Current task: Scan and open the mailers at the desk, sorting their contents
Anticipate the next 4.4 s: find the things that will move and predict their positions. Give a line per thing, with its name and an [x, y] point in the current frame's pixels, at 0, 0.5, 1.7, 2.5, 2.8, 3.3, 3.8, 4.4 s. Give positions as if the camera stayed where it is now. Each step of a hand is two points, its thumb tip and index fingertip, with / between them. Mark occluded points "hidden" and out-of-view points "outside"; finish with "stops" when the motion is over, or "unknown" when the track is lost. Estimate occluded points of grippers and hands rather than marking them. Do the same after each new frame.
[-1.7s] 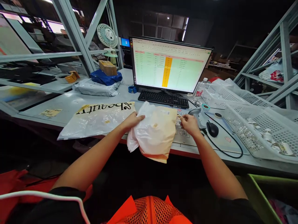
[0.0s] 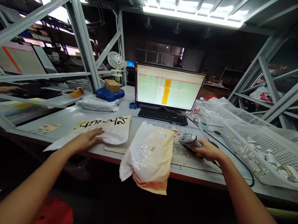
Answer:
white and yellow beauty bag: [95, 131] [139, 104] [166, 132] [150, 142] [146, 145] [114, 132] [111, 129] [110, 131]
white and yellow beauty bag: [149, 156] [149, 156] [149, 156] [149, 156] [158, 185] [135, 130] stops
gray barcode scanner: [192, 142] [198, 137] [225, 136] [195, 136] [195, 133] [198, 135] [200, 138] [200, 138]
left hand: [104, 138]/[105, 133] [121, 117]/[123, 115] [153, 119]/[150, 121] [171, 170]/[172, 154] [156, 196]/[171, 170] [119, 150]/[128, 137] [121, 150]/[128, 136] [121, 150]/[128, 137]
right hand: [192, 151]/[191, 148] [196, 147]/[196, 145] [219, 144]/[224, 147] [197, 146]/[196, 145] [194, 139]/[196, 137] [185, 127]/[189, 122] [168, 124]/[173, 120] [206, 132]/[208, 128]

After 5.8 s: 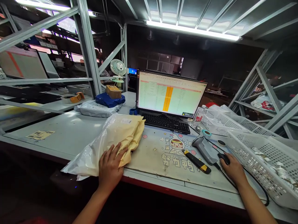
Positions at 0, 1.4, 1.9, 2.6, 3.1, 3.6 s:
white and yellow beauty bag: [109, 141] [114, 163] hidden hidden hidden hidden
white and yellow beauty bag: [135, 137] [140, 176] hidden hidden hidden hidden
right hand: [221, 159]/[223, 153] [145, 170]/[140, 145] unknown

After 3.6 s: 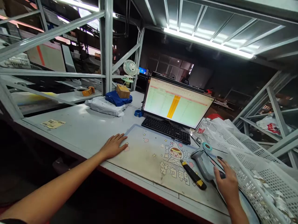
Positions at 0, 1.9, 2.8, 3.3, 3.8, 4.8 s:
right hand: [213, 168]/[214, 159] [215, 174]/[216, 169] unknown

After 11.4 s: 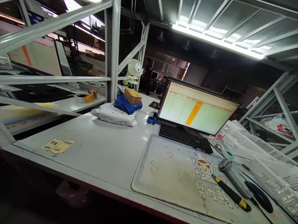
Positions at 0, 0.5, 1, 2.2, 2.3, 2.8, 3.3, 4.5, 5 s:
gray barcode scanner: [234, 177] [234, 177] [237, 173] [260, 176] [258, 178] [236, 162] [224, 168] [233, 176] [233, 176]
brown beauty cardboard box: hidden hidden [188, 171] [211, 205] [211, 206] [195, 188] [172, 161] [171, 160] [173, 161]
black and yellow utility knife: [232, 194] [232, 194] [232, 194] [232, 194] [232, 194] [232, 194] [232, 194] hidden [223, 185]

